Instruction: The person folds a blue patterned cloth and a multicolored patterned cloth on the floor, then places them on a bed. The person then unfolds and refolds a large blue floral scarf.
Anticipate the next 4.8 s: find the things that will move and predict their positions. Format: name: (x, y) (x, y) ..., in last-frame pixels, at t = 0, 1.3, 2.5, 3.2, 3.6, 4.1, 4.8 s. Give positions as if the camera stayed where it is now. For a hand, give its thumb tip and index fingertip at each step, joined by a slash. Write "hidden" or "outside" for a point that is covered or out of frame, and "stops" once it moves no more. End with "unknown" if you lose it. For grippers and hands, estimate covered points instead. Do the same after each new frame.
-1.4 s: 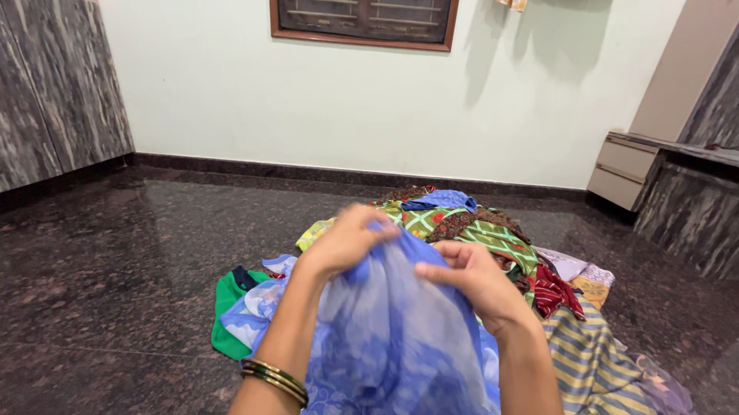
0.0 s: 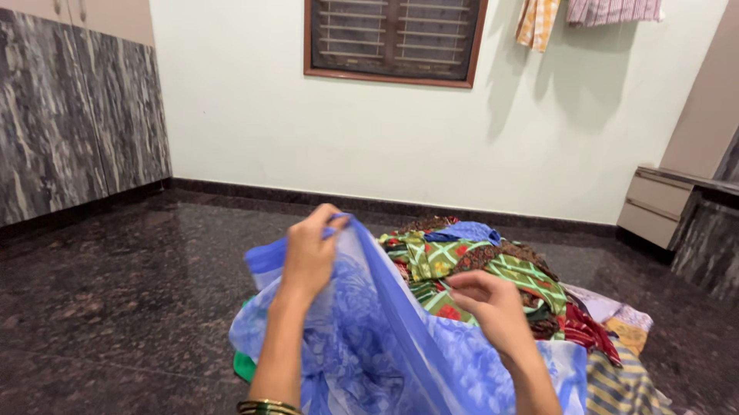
blue floral scarf: (375, 329) (370, 344) (378, 339) (394, 358) (408, 376) (368, 336) (397, 298)
left hand: (342, 219)/(338, 218) (337, 201)/(332, 208) (302, 212)/(299, 221) (325, 237)/(317, 230) (418, 311)/(412, 312) (219, 194)/(222, 209) (204, 208)/(209, 222)
right hand: (460, 301)/(454, 287) (400, 333)/(404, 329) (460, 300)/(467, 299) (452, 302)/(453, 301) (425, 303)/(418, 304) (488, 332)/(487, 332) (549, 251)/(549, 245)

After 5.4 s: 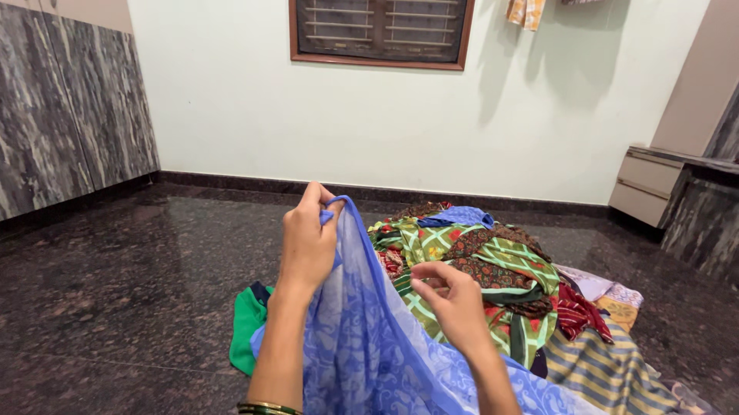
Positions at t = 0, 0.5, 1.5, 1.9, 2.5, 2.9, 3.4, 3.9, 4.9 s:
blue floral scarf: (364, 334) (370, 331) (357, 330) (369, 330) (376, 328) (389, 361) (387, 346) (371, 340) (352, 339)
left hand: (338, 200)/(330, 207) (341, 196)/(332, 204) (292, 189)/(284, 201) (288, 198)/(279, 211) (289, 210)/(277, 224) (372, 272)/(374, 261) (348, 219)/(338, 222) (304, 194)/(297, 209) (304, 195)/(297, 209)
right hand: (413, 283)/(413, 270) (409, 286)/(414, 276) (417, 302)/(417, 294) (442, 286)/(443, 284) (471, 287)/(459, 288) (418, 293)/(414, 297) (423, 315)/(422, 312) (420, 308)/(420, 307) (398, 317)/(399, 314)

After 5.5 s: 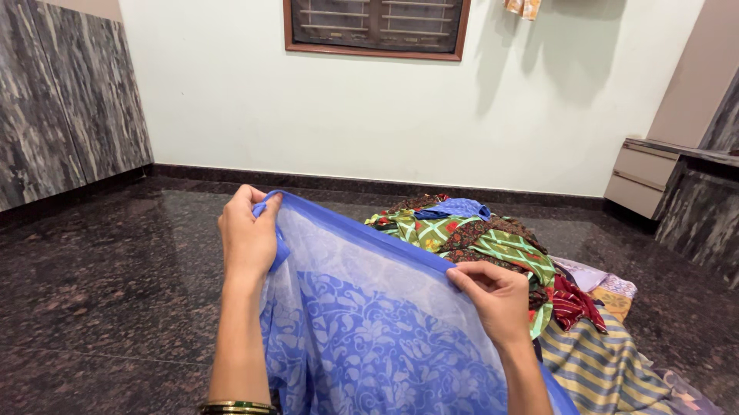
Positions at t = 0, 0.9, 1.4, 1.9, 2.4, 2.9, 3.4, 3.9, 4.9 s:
blue floral scarf: (375, 323) (376, 316) (381, 311) (387, 317) (384, 352) (355, 335) (393, 293) (360, 312) (401, 52)
left hand: (276, 195)/(268, 211) (284, 206)/(273, 223) (279, 211)/(272, 224) (275, 212)/(272, 218) (399, 292)/(403, 289) (242, 199)/(242, 210) (218, 203)/(225, 219) (222, 209)/(224, 223) outside
right hand: (453, 275)/(452, 270) (460, 269)/(463, 251) (487, 258)/(478, 270) (503, 265)/(488, 264) (404, 284)/(399, 295) (438, 361)/(440, 346) (563, 257)/(571, 256) (497, 269)/(490, 268) outside

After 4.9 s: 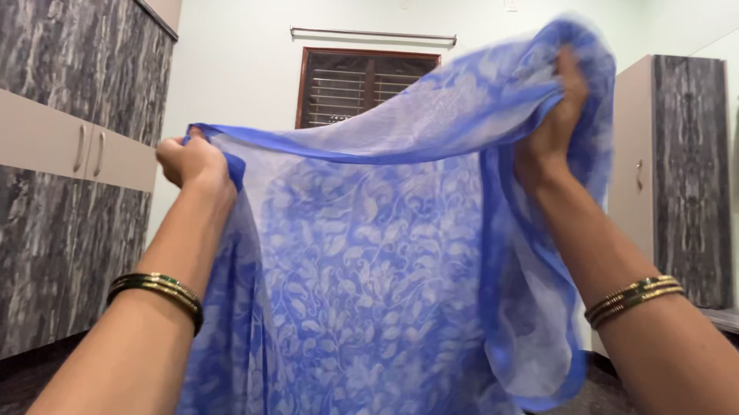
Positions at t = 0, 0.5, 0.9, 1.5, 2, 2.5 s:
blue floral scarf: (387, 254) (384, 292) outside outside stops
left hand: (197, 134)/(195, 145) (198, 168)/(200, 185) (282, 344)/(274, 357) (333, 365)/(320, 376) (323, 363)/(312, 374) (343, 373)/(332, 384)
right hand: (562, 69)/(534, 78) (561, 186)/(556, 173) outside outside outside outside

